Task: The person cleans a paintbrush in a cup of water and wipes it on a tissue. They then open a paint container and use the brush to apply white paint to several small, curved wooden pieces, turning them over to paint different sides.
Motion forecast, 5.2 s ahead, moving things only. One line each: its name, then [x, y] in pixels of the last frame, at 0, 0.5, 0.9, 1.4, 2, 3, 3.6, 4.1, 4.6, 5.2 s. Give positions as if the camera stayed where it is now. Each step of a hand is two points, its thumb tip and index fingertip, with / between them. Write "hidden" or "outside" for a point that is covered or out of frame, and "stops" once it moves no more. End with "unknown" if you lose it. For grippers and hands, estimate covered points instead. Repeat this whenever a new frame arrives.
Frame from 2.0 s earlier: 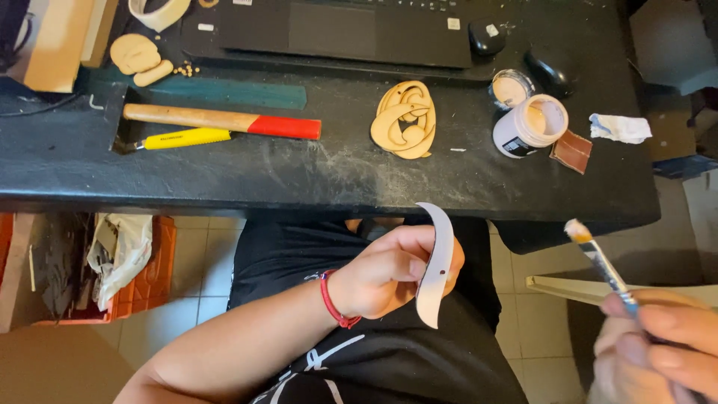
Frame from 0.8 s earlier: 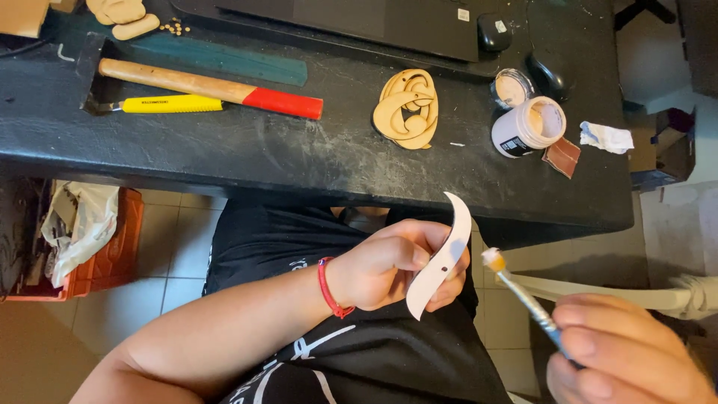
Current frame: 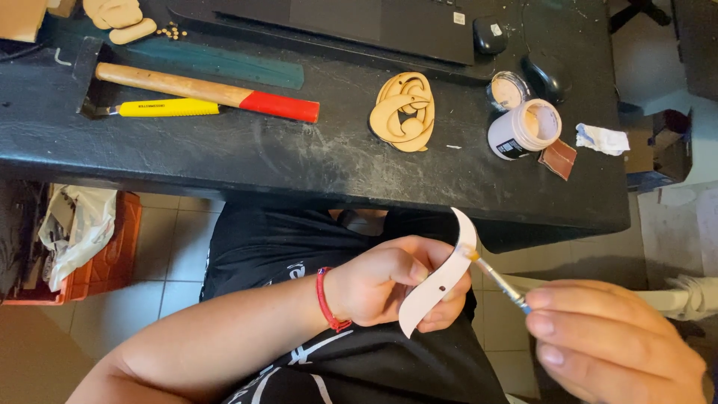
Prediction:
black-handled paintbrush: [534, 316] [509, 331] [519, 348] [543, 354] [621, 379] [596, 285] [605, 261] [625, 29] [593, 21] outside
white S-shaped wooden piece: [447, 275] [445, 274] [444, 269] [443, 259] [437, 251] [516, 246] [528, 234] [612, 31] [582, 15] [595, 30]
left hand: [425, 289]/[428, 292] [425, 283]/[443, 287] [421, 278]/[442, 285] [425, 267]/[451, 274] [422, 265]/[447, 260] [491, 263]/[494, 238] [493, 242]/[497, 211] [424, 181]/[429, 163] [413, 170]/[406, 194] [411, 177]/[397, 190]
right hand: [535, 370]/[540, 352] [516, 387]/[514, 373] [528, 398]/[520, 354] [547, 395]/[553, 377] outside/[643, 390] [521, 259]/[584, 252] [530, 240]/[585, 254] [640, 37]/[629, 26] [589, 21]/[602, 12] outside

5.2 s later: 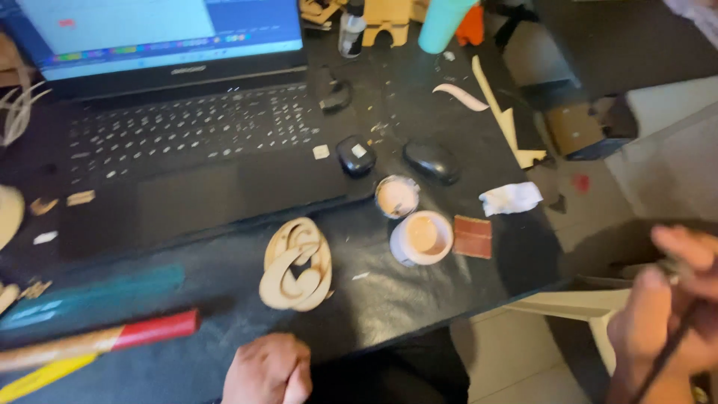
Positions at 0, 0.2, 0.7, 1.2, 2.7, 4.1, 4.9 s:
black-handled paintbrush: [671, 346] [627, 372] outside [488, 386] outside outside outside
spiral wooden piece: [283, 273] [283, 273] [287, 270] [377, 360] [345, 367] [339, 379] [332, 373]
left hand: [304, 361]/[303, 367] [310, 342]/[286, 365] [280, 288]/[265, 271] [354, 387]/[358, 395] outside/[358, 400] outside outside
right hand: [656, 275]/[680, 290] [579, 335]/[551, 317] outside [428, 367]/[447, 327] outside outside outside

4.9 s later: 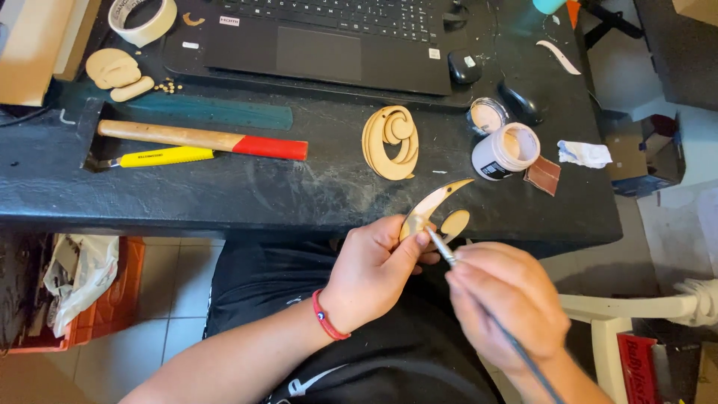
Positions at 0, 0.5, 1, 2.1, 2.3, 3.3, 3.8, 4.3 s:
black-handled paintbrush: [499, 328] [566, 296] [545, 308] [578, 301] [559, 302] [564, 311] [593, 310] [590, 307]
right hand: [453, 274]/[458, 269] [501, 258]/[512, 247] [474, 259]/[480, 252] [510, 249]/[526, 241] [490, 249]/[503, 246] [505, 253]/[521, 251] [524, 250]/[529, 246] [525, 236]/[541, 245]

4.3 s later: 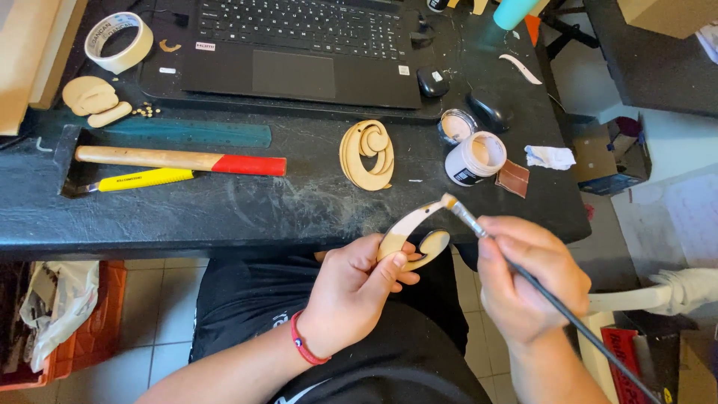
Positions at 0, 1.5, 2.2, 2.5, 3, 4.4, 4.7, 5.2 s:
black-handled paintbrush: [549, 297] [521, 294] [544, 302] [566, 289] [471, 314] [586, 236] [585, 253] [594, 274]
right hand: [487, 237]/[502, 244] [479, 234]/[490, 245] [493, 259]/[511, 260] [520, 240]/[531, 243] [430, 270]/[445, 278] [505, 223]/[533, 225] [486, 226]/[502, 235] [503, 223]/[520, 234]

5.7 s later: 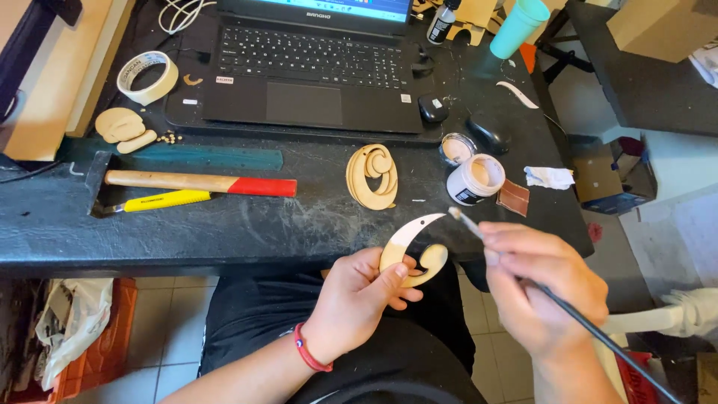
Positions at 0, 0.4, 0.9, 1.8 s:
black-handled paintbrush: [561, 303] [533, 300] [502, 323] [639, 173]
right hand: [488, 253]/[505, 265] [450, 258]/[466, 271] [436, 295]/[442, 299] [578, 166]/[580, 165]

